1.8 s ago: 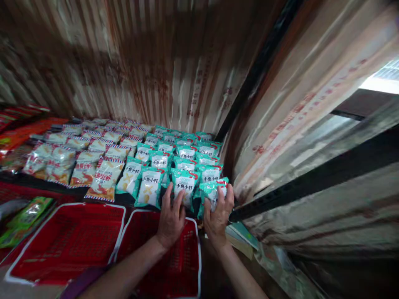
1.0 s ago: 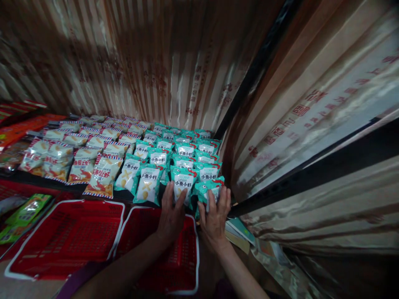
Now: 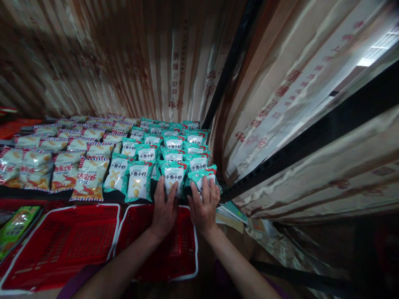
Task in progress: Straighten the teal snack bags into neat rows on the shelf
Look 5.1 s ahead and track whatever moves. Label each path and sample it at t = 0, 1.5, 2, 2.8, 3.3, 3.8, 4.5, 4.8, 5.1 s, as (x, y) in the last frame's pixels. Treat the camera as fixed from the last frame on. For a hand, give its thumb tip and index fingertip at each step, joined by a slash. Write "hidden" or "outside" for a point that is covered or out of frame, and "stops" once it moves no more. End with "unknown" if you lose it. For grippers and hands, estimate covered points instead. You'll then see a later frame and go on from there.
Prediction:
right hand: (192, 195)/(191, 184) (189, 204)/(183, 191) (197, 205)/(192, 197) (197, 195)/(188, 186) (199, 193)/(189, 185) (201, 194)/(193, 183) (197, 193)/(194, 179) (195, 193)/(190, 180) (192, 194)/(187, 183)

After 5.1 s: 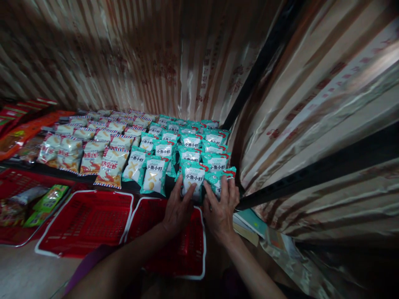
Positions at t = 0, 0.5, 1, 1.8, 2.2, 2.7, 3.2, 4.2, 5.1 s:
teal snack bag: (155, 176) (155, 176) (155, 176) (160, 172) (164, 168) (164, 166) (163, 166) stops
left hand: (188, 200)/(195, 185) (189, 202)/(193, 186) (180, 206)/(182, 190) (165, 188)/(161, 173) (165, 182)/(159, 168) (166, 181)/(159, 167) (168, 183)/(164, 169) (156, 184)/(149, 169) (153, 185)/(146, 171)
right hand: (208, 195)/(204, 183) (202, 199)/(197, 190) (189, 202)/(182, 196) (188, 200)/(181, 192) (188, 198)/(180, 190) (188, 197)/(179, 187) (187, 197)/(178, 186) (184, 197)/(176, 186) (181, 195)/(175, 183)

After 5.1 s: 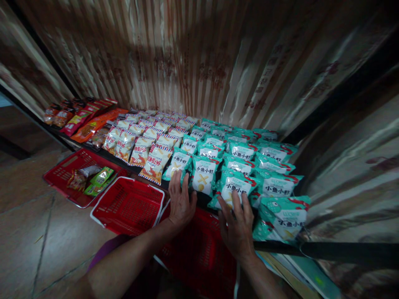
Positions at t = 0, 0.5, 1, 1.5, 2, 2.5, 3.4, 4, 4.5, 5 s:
teal snack bag: (286, 219) (286, 219) (286, 219) (286, 219) (286, 219) (286, 219) (286, 219) (283, 222) (279, 218) (276, 218)
left hand: (192, 191)/(188, 175) (196, 193)/(197, 176) (206, 199)/(212, 187) (203, 196)/(211, 187) (206, 197)/(214, 187) (224, 222)/(237, 210) (230, 220)/(241, 208) (236, 215)/(245, 204) (232, 212)/(241, 202) (232, 213)/(243, 203)
right hand: (222, 210)/(219, 197) (222, 210)/(221, 197) (224, 210)/(223, 198) (227, 209)/(227, 195) (228, 209)/(227, 194) (231, 213)/(237, 199) (258, 238)/(264, 225) (266, 215)/(271, 195) (251, 189)/(256, 172) (252, 183)/(260, 166)

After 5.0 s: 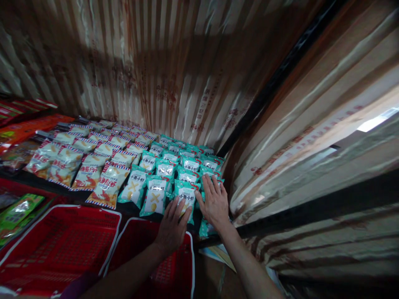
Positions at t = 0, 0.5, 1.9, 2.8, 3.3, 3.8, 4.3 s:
left hand: (184, 221)/(192, 210) (185, 220)/(192, 210) (183, 224)/(193, 210) (178, 232)/(193, 216) (177, 232)/(193, 214) (179, 229)/(194, 213) (163, 245)/(172, 220)
right hand: (197, 191)/(202, 177) (198, 191)/(203, 176) (205, 207)/(210, 191) (186, 179)/(186, 172) (181, 179)/(181, 172) (202, 224)/(200, 205) unknown

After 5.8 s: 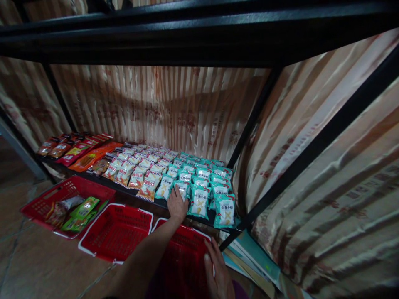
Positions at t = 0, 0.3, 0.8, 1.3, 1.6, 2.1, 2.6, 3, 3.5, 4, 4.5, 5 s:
left hand: (184, 199)/(176, 185) (185, 196)/(177, 182) (185, 197)/(181, 184) (185, 200)/(181, 187) (184, 200)/(181, 187) (185, 201)/(181, 187) (186, 200)/(183, 187) (187, 201)/(182, 187) (189, 208)/(187, 194) (183, 218)/(181, 205) (165, 211)/(162, 200) (171, 202)/(168, 191)
right hand: (204, 257)/(203, 241) (201, 226)/(202, 212) (197, 211)/(195, 199) (198, 212)/(196, 198) (196, 211)/(195, 197) (198, 211)/(195, 197) (198, 211)/(196, 198) (198, 213)/(196, 199) (197, 216)/(195, 202) (194, 237)/(192, 222) (193, 242)/(194, 224) (187, 223)/(185, 207)

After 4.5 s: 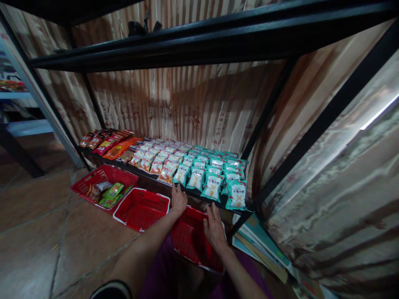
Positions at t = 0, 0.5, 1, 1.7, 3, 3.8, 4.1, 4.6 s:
left hand: (182, 192)/(179, 184) (188, 186)/(185, 176) (188, 183)/(185, 173) (185, 181)/(183, 172) (187, 176)/(184, 170) (193, 182)/(190, 172) (194, 181)/(192, 172) (195, 182)/(194, 173)
right hand: (207, 218)/(208, 203) (202, 201)/(200, 189) (196, 173)/(193, 165) (189, 167)/(188, 166) (195, 189)/(191, 176) (197, 186)/(195, 175) (205, 190)/(206, 178) (207, 193)/(209, 182)

